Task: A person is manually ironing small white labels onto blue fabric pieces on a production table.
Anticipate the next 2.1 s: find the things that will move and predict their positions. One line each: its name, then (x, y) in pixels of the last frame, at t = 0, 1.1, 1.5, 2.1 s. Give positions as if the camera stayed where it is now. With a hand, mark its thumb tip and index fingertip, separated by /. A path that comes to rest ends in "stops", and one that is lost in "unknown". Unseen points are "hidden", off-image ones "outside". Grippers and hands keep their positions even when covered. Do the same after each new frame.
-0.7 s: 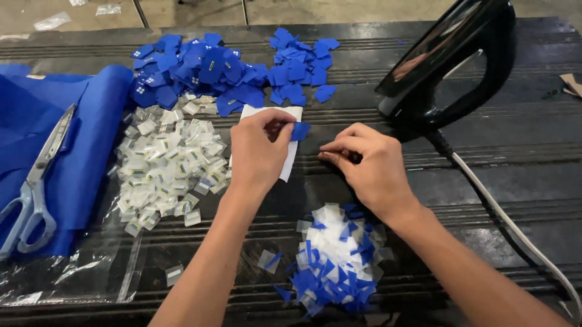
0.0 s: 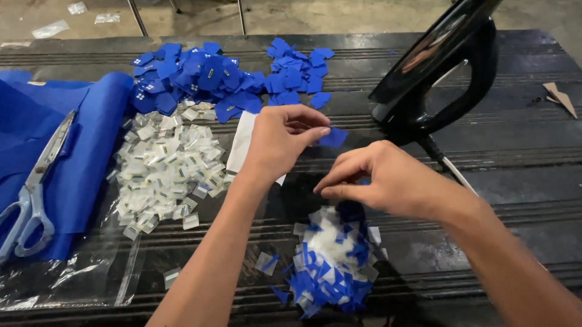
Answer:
small blue fabric piece: (333, 137) (312, 154) stops
left hand: (330, 131)/(328, 126) (294, 114)/(296, 108) (286, 116)/(291, 103) (290, 116)/(295, 113)
right hand: (324, 198)/(315, 197) (309, 122)/(310, 104) (301, 106)/(306, 92) (311, 115)/(320, 99)

